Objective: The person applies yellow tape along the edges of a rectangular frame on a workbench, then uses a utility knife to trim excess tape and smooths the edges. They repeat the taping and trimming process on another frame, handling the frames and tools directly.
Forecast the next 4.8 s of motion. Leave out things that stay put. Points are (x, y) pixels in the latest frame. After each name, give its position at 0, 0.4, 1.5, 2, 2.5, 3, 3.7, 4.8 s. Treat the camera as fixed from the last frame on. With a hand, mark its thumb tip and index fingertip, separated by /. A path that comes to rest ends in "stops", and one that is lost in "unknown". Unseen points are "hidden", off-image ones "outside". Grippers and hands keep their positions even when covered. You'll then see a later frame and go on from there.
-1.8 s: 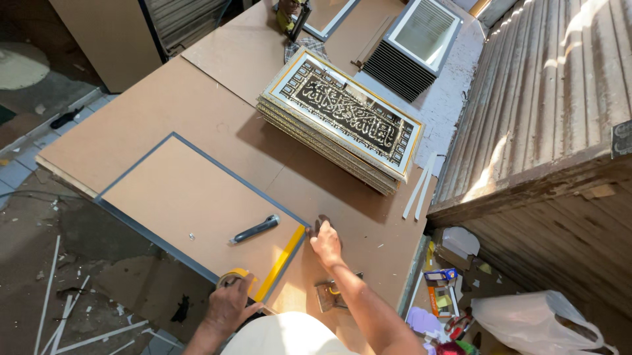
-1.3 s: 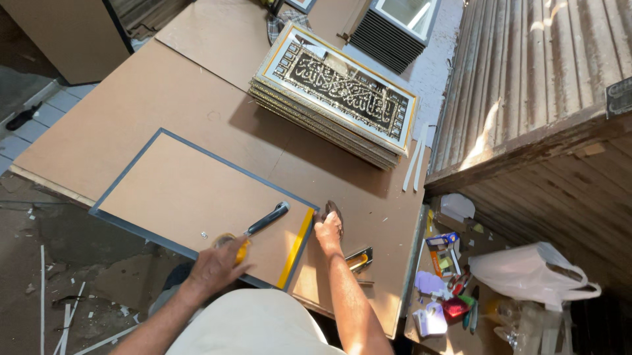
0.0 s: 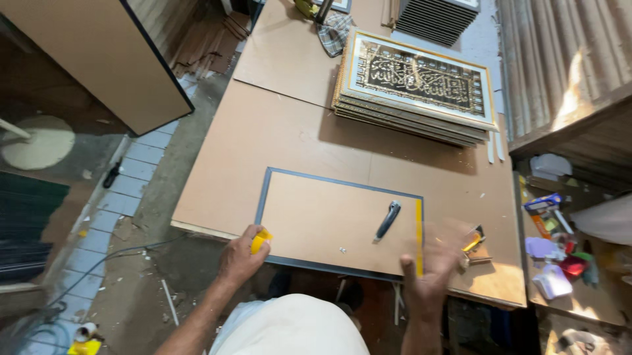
roll of yellow tape: (258, 242) (308, 262) (220, 268) (221, 264) (230, 269) (230, 266) (230, 265) (236, 263)
black utility knife: (388, 220) (388, 220) (388, 220) (388, 220) (388, 220) (388, 220) (388, 220) (258, 262)
left hand: (268, 242)/(262, 230) (314, 272)/(314, 253) (243, 281)/(234, 277) (247, 269)/(236, 270) (250, 267)/(243, 267) (252, 267)/(244, 265) (248, 268)/(241, 265) (247, 258)/(246, 253)
right hand: (405, 254)/(458, 232) (342, 266)/(349, 250) (424, 291)/(422, 292) (421, 276)/(423, 277) (417, 276)/(421, 277) (415, 275)/(431, 273) (301, 292)/(311, 263) (255, 270)/(258, 247)

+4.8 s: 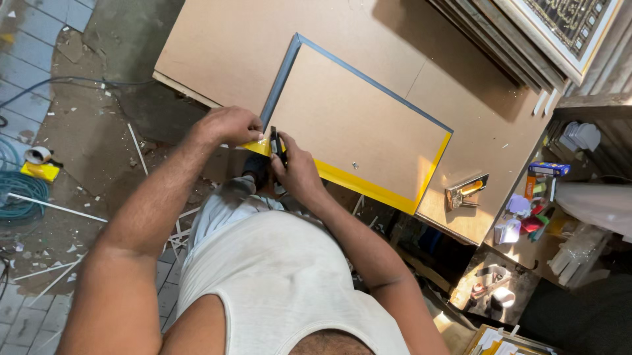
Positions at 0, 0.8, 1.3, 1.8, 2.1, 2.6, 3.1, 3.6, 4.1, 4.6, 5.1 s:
roll of yellow tape: (249, 141) (234, 132) (263, 110) (267, 114) (268, 119) (271, 121) (268, 121) (331, 153) (395, 152) (322, 67) (324, 64)
black utility knife: (278, 150) (328, 107) (336, 117) stops
left hand: (265, 140)/(261, 133) (246, 143)/(246, 123) (276, 153)/(282, 121) (274, 154)/(280, 131) (269, 155)/(280, 132) (270, 160)/(283, 129) (263, 152)/(280, 125) (339, 162)/(346, 144) (399, 166)/(408, 144) (335, 79)/(327, 65) (334, 72)/(326, 64)
right hand: (274, 158)/(280, 131) (320, 119)/(328, 97) (284, 154)/(276, 137) (383, 197)/(387, 185) (411, 209)/(415, 195) (286, 159)/(287, 137) (435, 210)/(439, 202) (372, 177)/(383, 167) (404, 158)/(403, 160) (459, 146)/(455, 151) (461, 135)/(458, 142)

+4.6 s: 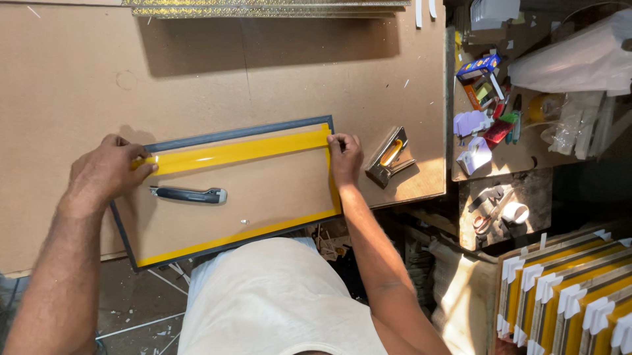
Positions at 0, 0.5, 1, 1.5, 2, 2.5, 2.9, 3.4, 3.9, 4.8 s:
roll of yellow tape: (133, 166) (142, 154) (146, 154) (152, 153) (65, 163) (84, 159) (82, 159) (89, 158) (82, 157) (43, 147)
black utility knife: (189, 194) (189, 194) (189, 194) (189, 194) (189, 194) (189, 194) (189, 194) (189, 194) (178, 184) (160, 197)
left hand: (153, 168)/(142, 156) (156, 155)/(148, 149) (157, 154)/(151, 148) (161, 155)/(156, 149) (79, 166)/(81, 162) (93, 166)/(96, 155) (90, 165)/(94, 153) (96, 165)/(99, 155) (91, 164)/(95, 154) (44, 152)/(53, 146)
right hand: (331, 133)/(333, 137) (326, 120)/(331, 126) (315, 128)/(332, 113) (264, 145)/(315, 115) (257, 142)/(308, 115) (252, 137)/(302, 113) (253, 135)/(299, 112) (62, 212)/(115, 156) (150, 201)/(166, 191) (122, 213)/(138, 204)

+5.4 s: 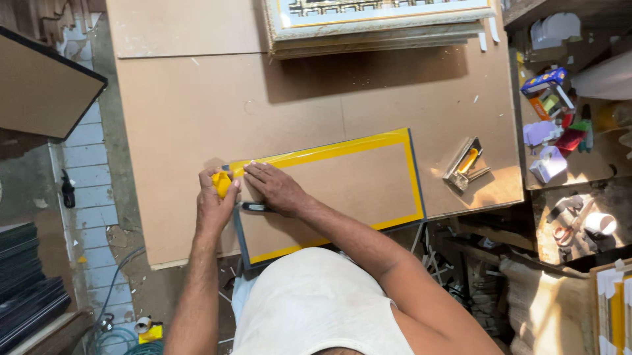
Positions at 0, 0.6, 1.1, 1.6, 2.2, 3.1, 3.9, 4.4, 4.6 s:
roll of yellow tape: (220, 183) (226, 176) (226, 174) (226, 175) (238, 211) (245, 276) (246, 273) (244, 275) (243, 277)
black utility knife: (260, 207) (260, 207) (260, 207) (260, 207) (273, 203) (284, 199) stops
left hand: (235, 182)/(219, 172) (254, 182)/(232, 165) (257, 179)/(228, 160) (256, 182)/(229, 162) (242, 203)/(234, 198) (260, 270)/(230, 265) (248, 263)/(248, 265) stops
right hand: (259, 191)/(248, 172) (396, 143)/(396, 139) (290, 158)/(286, 155) (361, 141)/(365, 140) (290, 216)/(273, 206) (262, 249)/(264, 245) (212, 179)/(218, 176) (218, 180)/(214, 151) (235, 236)/(217, 195)

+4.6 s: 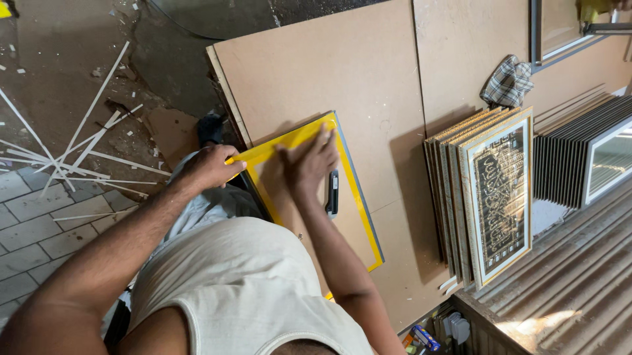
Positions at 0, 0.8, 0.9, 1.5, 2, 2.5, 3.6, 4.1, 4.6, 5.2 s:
roll of yellow tape: (226, 163) (221, 168) (222, 166) (209, 150) (234, 159) (229, 152) (264, 82) (312, 70) (309, 74) (309, 74)
black utility knife: (332, 192) (270, 186) (254, 190) (270, 200) (316, 204) (316, 204) (359, 233) (392, 249) stops
left hand: (248, 162)/(239, 162) (243, 164)/(237, 165) (244, 164)/(237, 165) (224, 154)/(217, 146) (254, 169)/(239, 152) (254, 161)/(235, 145) (283, 101)/(292, 93) (323, 103)/(351, 85) (329, 180)/(355, 159) (293, 255)/(312, 255)
right hand: (277, 148)/(325, 125) (268, 191)/(277, 176) (254, 193)/(262, 176) (272, 202)/(278, 190) (276, 183)/(269, 167) (315, 132)/(311, 125) (340, 212)/(370, 199) (339, 255)/(373, 258) outside outside

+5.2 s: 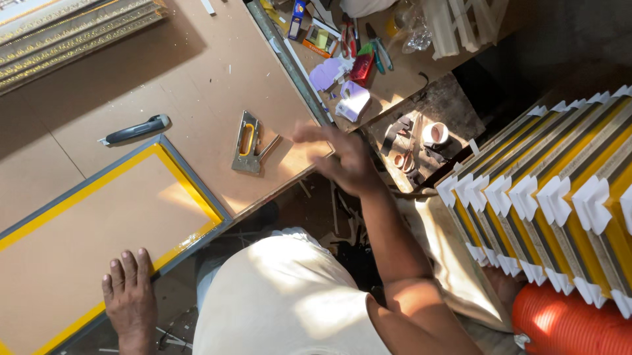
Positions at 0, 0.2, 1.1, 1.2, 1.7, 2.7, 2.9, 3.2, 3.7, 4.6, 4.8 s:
rectangular picture frame with brown backing: (89, 258) (82, 259) outside outside outside outside (31, 275) (66, 266) (60, 275) (69, 273) (69, 273)
metal staple gun with yellow grip: (251, 144) (251, 144) (251, 144) (251, 144) (251, 144) (251, 144) (251, 144) (251, 144) (251, 144) (223, 181) (218, 181)
white paper corner protector: hidden (338, 87) (274, 51) (205, 80) (116, 117) (155, 172) (172, 199) (173, 186) (177, 181) stops
left hand: (143, 277)/(141, 253) (125, 280)/(123, 258) (118, 170)/(99, 155) (112, 146)/(92, 130) (90, 115)/(58, 91) (101, 221)/(71, 192) (59, 299)/(44, 263) (134, 264)/(118, 233) (189, 190)/(175, 179) stops
right hand: (318, 159)/(310, 134) (324, 92)/(337, 79) (289, 55)/(290, 60) (231, 88)/(233, 90) (158, 130)/(162, 122) (157, 188)/(156, 169) (176, 204)/(175, 196) (190, 186)/(176, 186) (214, 187)/(194, 173) (203, 192)/(218, 182) (194, 191)/(210, 182)

